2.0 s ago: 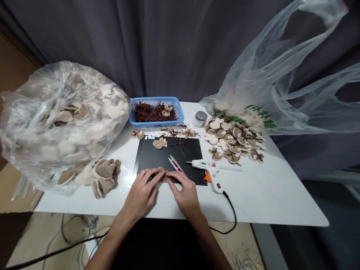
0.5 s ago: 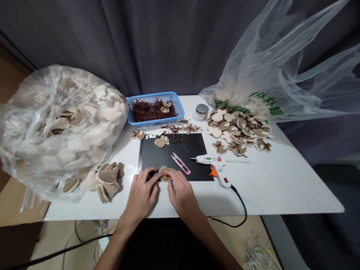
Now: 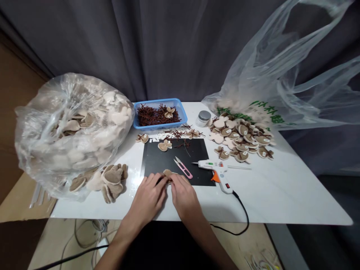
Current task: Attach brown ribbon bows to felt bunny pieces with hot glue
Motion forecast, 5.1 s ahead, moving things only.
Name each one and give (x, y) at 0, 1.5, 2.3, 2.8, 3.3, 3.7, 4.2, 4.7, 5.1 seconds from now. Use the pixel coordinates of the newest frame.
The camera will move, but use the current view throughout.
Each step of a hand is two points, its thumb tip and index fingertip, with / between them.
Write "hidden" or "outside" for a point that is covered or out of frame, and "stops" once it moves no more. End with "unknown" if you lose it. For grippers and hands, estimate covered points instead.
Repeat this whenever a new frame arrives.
left hand: (164, 186)/(171, 179) (168, 180)/(170, 179) stops
right hand: (174, 183)/(164, 176) (173, 176)/(170, 180) (174, 178)/(166, 173) (175, 177)/(171, 175) (175, 179)/(168, 176) (176, 180)/(170, 165) (173, 180)/(172, 167) (174, 179)/(172, 179) (175, 176)/(173, 180)

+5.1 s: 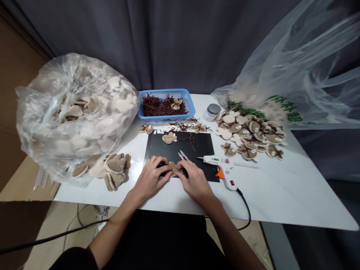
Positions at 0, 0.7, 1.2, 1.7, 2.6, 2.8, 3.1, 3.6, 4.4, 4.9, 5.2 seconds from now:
right hand: (178, 168)/(176, 172) (181, 171)/(172, 167) (179, 171)/(175, 170) (178, 170)/(176, 172) (179, 170)/(177, 171) (179, 170)/(177, 171) (179, 170)/(177, 171) (178, 170)/(175, 172) (196, 116)/(197, 121) (247, 99)/(242, 106) (223, 155)/(222, 164)

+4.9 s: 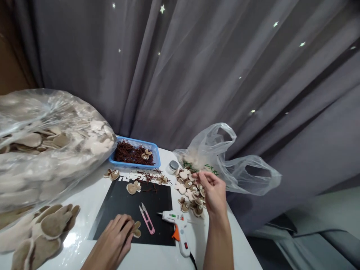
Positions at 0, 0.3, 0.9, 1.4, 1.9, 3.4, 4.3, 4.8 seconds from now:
brown and cream felt bunny piece: (136, 229) (138, 227) (157, 227) (167, 232) (169, 228) (159, 225) (125, 230) (123, 230)
left hand: (131, 230)/(136, 227) (135, 229)/(137, 230) (156, 228)/(157, 227) (168, 232)/(168, 236) (167, 228)/(171, 232) (163, 227)/(161, 217) (122, 231)/(126, 216) (121, 231)/(120, 234)
right hand: (198, 170)/(197, 173) (185, 215)/(184, 226) outside (172, 247)/(168, 261) (169, 212)/(164, 222) (179, 221)/(173, 230) outside (129, 237)/(121, 232)

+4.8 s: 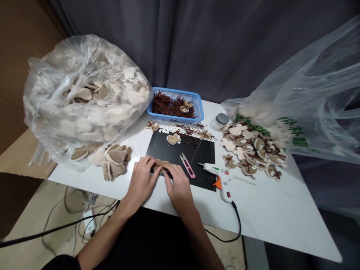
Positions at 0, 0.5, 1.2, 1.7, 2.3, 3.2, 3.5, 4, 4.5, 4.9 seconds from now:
right hand: (167, 171)/(159, 167) (163, 171)/(156, 166) (164, 170)/(154, 160) (164, 168)/(160, 164) (162, 168)/(158, 169) (163, 169)/(156, 165) (162, 170)/(159, 166) (162, 166)/(159, 168) (162, 166)/(160, 169) (163, 169)/(163, 171)

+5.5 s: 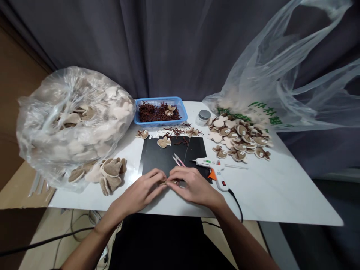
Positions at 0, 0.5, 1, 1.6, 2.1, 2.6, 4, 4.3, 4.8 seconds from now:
brown and cream felt bunny piece: (165, 182) (171, 182) (172, 183) (159, 174) (156, 174) (152, 177) (166, 163) (188, 160) (206, 161)
left hand: (166, 185)/(167, 187) (171, 187)/(169, 189) (172, 187)/(168, 193) (158, 173)/(159, 177) (155, 175)/(157, 177) (151, 178)/(153, 180) (163, 164)/(163, 169) (187, 161)/(189, 163) (205, 162)/(204, 166)
right hand: (168, 182)/(166, 185) (173, 185)/(169, 183) (174, 186)/(171, 188) (183, 174)/(180, 175) (180, 172)/(184, 174) (182, 169)/(180, 173) (186, 167)/(188, 173) (192, 172)/(188, 180) (210, 166)/(205, 176)

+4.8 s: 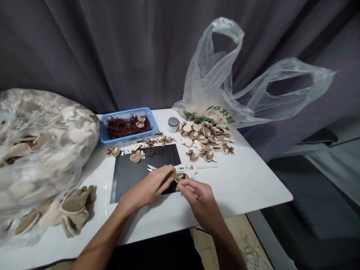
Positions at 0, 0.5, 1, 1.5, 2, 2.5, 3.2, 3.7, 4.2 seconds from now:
brown and cream felt bunny piece: (176, 176) (176, 174) (174, 180) (173, 179) (171, 185) (163, 177) (164, 184) stops
left hand: (175, 178)/(176, 182) (172, 175)/(173, 177) (175, 182)/(175, 184) (168, 183)/(171, 183) (169, 185)/(171, 187) (161, 177)/(164, 178) (159, 186)/(163, 186) (159, 186)/(164, 187) (160, 183)/(164, 184)
right hand: (177, 184)/(177, 193) (178, 169)/(172, 174) (180, 185)/(175, 192) (178, 178)/(173, 185) (173, 177)/(170, 185) (173, 184)/(169, 192) (170, 180)/(162, 176) (169, 178)/(160, 179) (168, 174)/(166, 179)

